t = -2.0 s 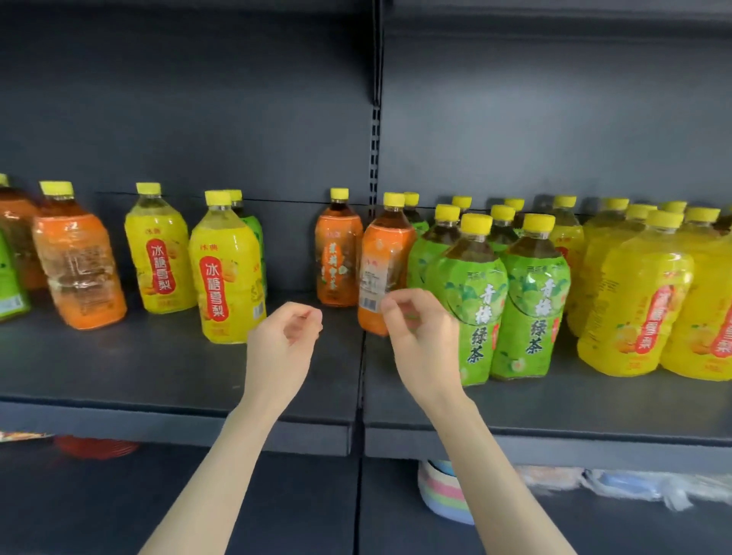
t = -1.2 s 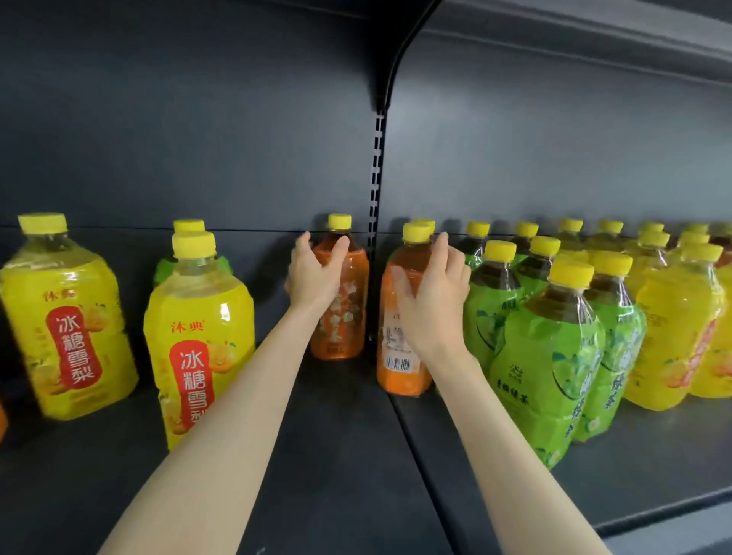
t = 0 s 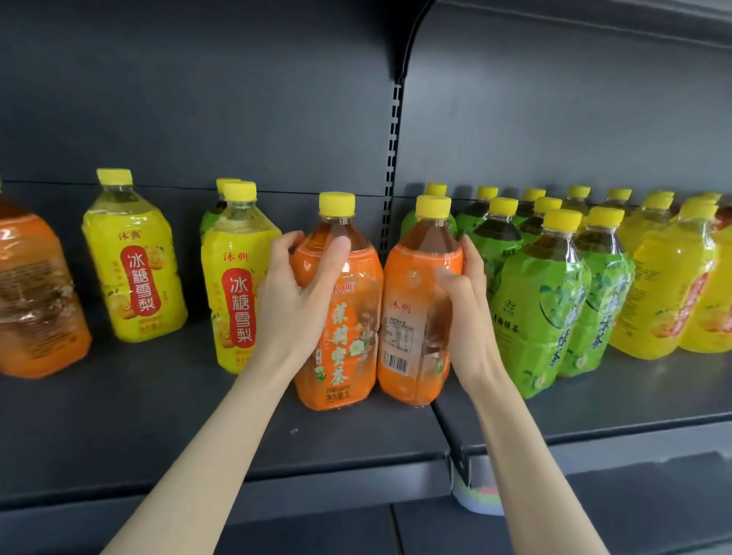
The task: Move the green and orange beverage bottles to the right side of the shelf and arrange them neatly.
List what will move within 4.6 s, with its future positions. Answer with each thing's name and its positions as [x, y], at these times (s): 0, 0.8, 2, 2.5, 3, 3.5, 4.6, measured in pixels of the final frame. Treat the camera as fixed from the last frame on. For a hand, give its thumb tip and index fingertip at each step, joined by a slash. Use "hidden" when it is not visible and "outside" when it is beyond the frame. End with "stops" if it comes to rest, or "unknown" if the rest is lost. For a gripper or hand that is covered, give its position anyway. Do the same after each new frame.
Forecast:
orange jasmine honey tea bottle: [337, 315] [323, 349] outside outside outside outside outside
orange jasmine honey tea bottle: [420, 311] [440, 346] outside outside outside outside outside
left hand: [339, 241]/[310, 222] [354, 341]/[305, 310] outside outside outside outside outside
right hand: [436, 267]/[458, 232] [420, 353]/[441, 323] outside outside outside outside outside

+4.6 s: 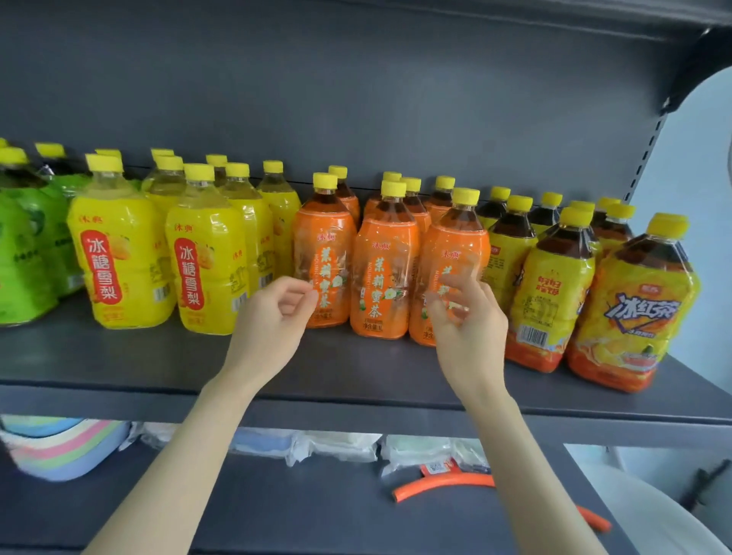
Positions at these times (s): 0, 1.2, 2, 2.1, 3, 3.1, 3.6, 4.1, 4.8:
left hand: [314, 290]/[314, 285] outside outside outside outside outside outside outside outside
right hand: [431, 290]/[437, 275] outside outside outside outside outside outside outside unknown

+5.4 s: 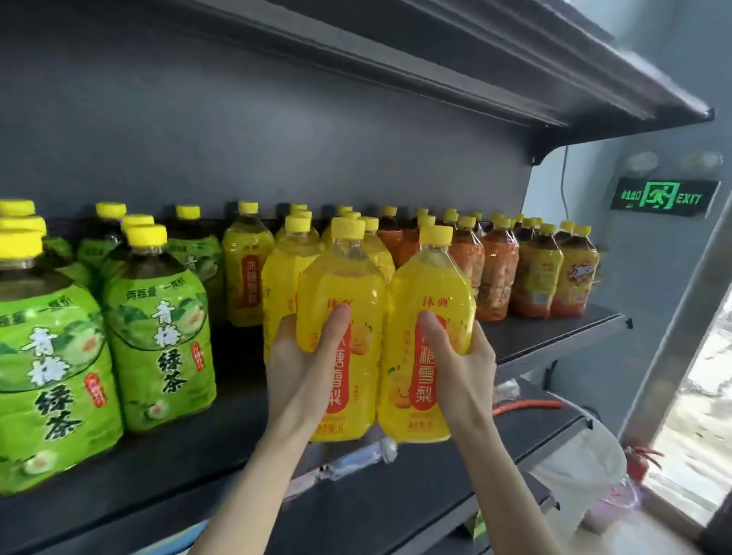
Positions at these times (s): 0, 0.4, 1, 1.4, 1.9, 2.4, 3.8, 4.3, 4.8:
yellow pear drink bottle: [341, 338] [349, 318] [330, 313] [330, 311] [338, 309] [347, 303] stops
yellow pear drink bottle: [427, 341] [431, 306] [410, 293] [404, 293] stops
left hand: [341, 302]/[330, 295] [368, 287]/[337, 287] [367, 292]/[313, 288] [366, 285]/[309, 288] [372, 293]/[333, 294] [222, 384]/[226, 382] unknown
right hand: [424, 317]/[427, 314] [435, 288]/[429, 281] [418, 283]/[408, 270] [405, 280]/[412, 276] [408, 287]/[418, 268] [325, 332]/[319, 331] outside outside unknown

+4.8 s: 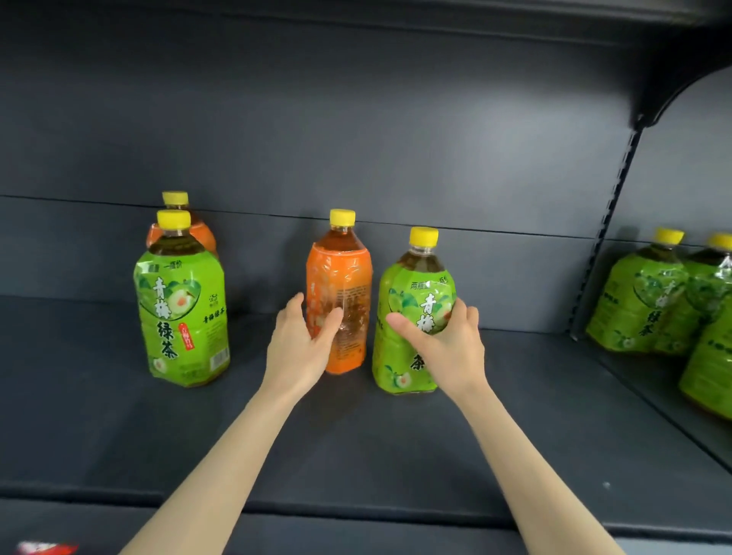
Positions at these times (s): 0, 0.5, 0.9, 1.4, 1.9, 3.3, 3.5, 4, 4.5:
green plum tea bottle: [414, 318] [373, 331] [370, 337] [406, 376] outside outside outside outside outside
green plum tea bottle: [183, 307] [180, 302] [208, 343] [242, 371] outside outside outside outside outside
left hand: [338, 305]/[300, 284] [223, 299]/[124, 289] [207, 332]/[191, 307] [246, 359]/[236, 339] outside/[624, 533] outside outside outside outside
right hand: [384, 315]/[433, 303] [328, 330]/[388, 313] [327, 344]/[362, 317] [361, 371]/[403, 345] outside outside outside outside outside

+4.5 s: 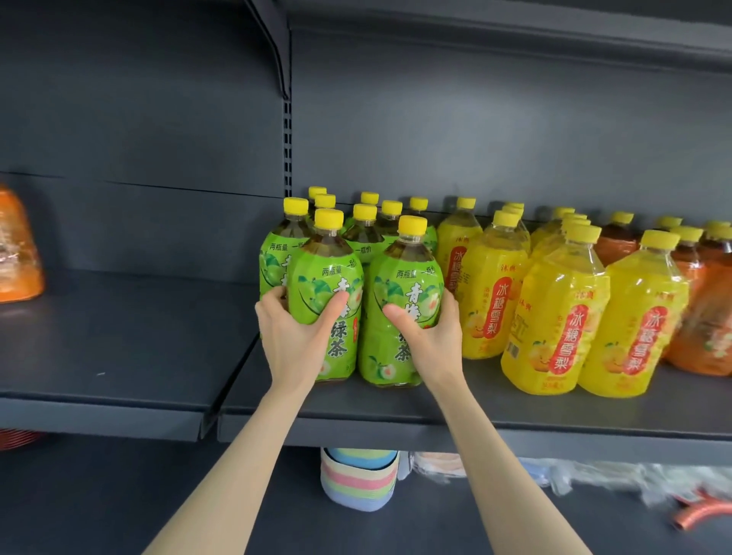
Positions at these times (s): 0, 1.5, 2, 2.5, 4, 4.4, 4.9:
green plum tea bottle: [400, 309] hidden hidden hidden hidden hidden [385, 302]
green plum tea bottle: [325, 302] hidden hidden hidden hidden hidden outside
orange jasmine honey tea bottle: [17, 245] [17, 245] [17, 245] [8, 238] outside outside outside
left hand: [350, 293]/[295, 287] outside outside outside outside outside outside/[93, 544]
right hand: [377, 304]/[416, 285] outside outside outside outside outside unknown

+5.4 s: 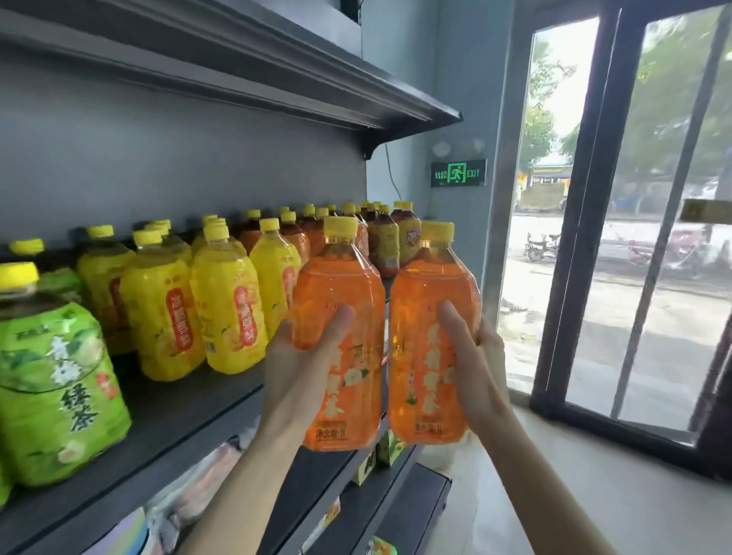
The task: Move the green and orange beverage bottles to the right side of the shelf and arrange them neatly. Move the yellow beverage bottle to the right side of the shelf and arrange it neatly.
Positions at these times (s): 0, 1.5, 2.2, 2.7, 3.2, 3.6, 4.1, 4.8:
orange jasmine honey tea bottle: [433, 341] [368, 253] stops
orange jasmine honey tea bottle: [339, 343] [349, 259] stops
yellow-labeled iced black tea bottle: hidden [391, 240] [391, 240] [391, 240] [397, 237] [402, 236] [425, 224] [442, 218]
left hand: [345, 309]/[335, 310] [366, 242]/[325, 248] [359, 261]/[336, 253] [406, 247]/[405, 245] [402, 241]/[374, 242] [399, 243]/[374, 239] [416, 238]/[402, 239] [422, 228]/[403, 229]
right hand: [437, 306]/[431, 305] [381, 237]/[366, 237] [383, 243]/[375, 228] [419, 240]/[416, 241] [423, 236]/[412, 226] [422, 240]/[412, 232] [425, 237]/[413, 231] [407, 231]/[397, 228]

